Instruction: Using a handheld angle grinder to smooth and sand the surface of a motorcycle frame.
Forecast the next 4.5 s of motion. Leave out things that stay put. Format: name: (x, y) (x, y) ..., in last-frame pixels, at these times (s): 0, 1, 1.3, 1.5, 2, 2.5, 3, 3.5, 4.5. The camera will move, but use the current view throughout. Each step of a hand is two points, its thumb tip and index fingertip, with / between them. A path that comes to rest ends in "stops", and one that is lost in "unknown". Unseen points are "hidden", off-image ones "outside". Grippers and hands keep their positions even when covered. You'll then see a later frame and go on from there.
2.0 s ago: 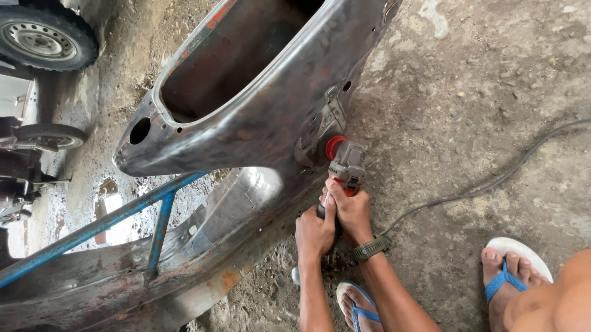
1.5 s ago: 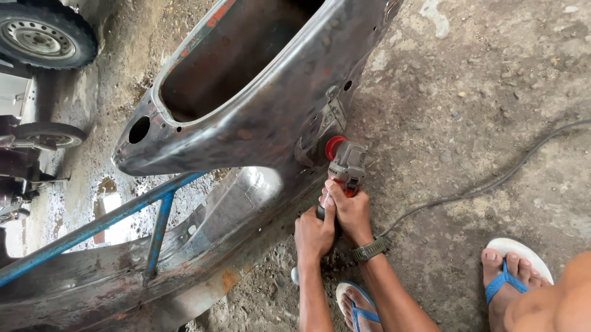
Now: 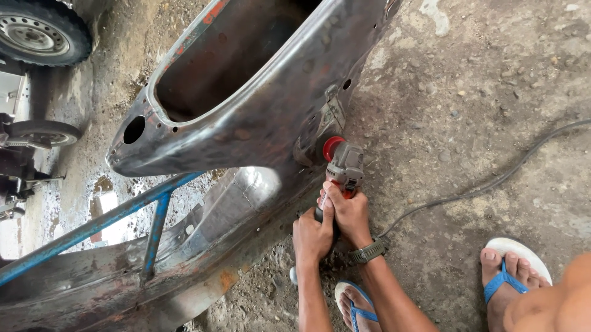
right hand: (320, 182)/(323, 187) (325, 177)/(327, 183) (325, 175)/(327, 180) (329, 175)/(331, 179) (328, 173)/(330, 178) (330, 172)/(332, 179) (331, 172)/(331, 179) (327, 176)/(328, 182) (315, 184)/(323, 192)

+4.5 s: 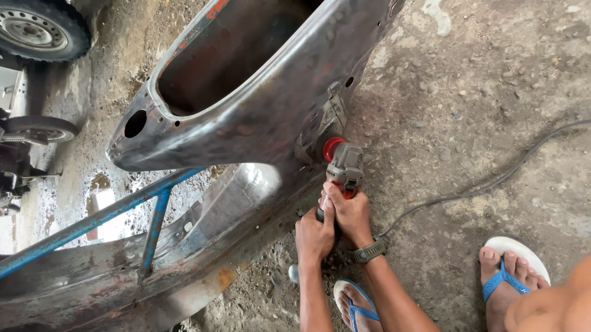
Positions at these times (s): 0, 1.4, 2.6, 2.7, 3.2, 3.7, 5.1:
red and grey angle grinder: (343, 174) (386, 169) (371, 154) (366, 155) (358, 164) (355, 168) (353, 169)
left hand: (331, 203)/(330, 223) (379, 196)/(365, 215) (358, 171)/(354, 196) (357, 170)/(353, 194) (347, 181)/(344, 204) (345, 189)/(340, 209) (341, 188)/(341, 212)
right hand: (316, 181)/(324, 190) (379, 173)/(374, 182) (366, 159)/(355, 175) (361, 162)/(351, 173) (348, 168)/(346, 171) (341, 170)/(340, 176) (336, 172)/(338, 176)

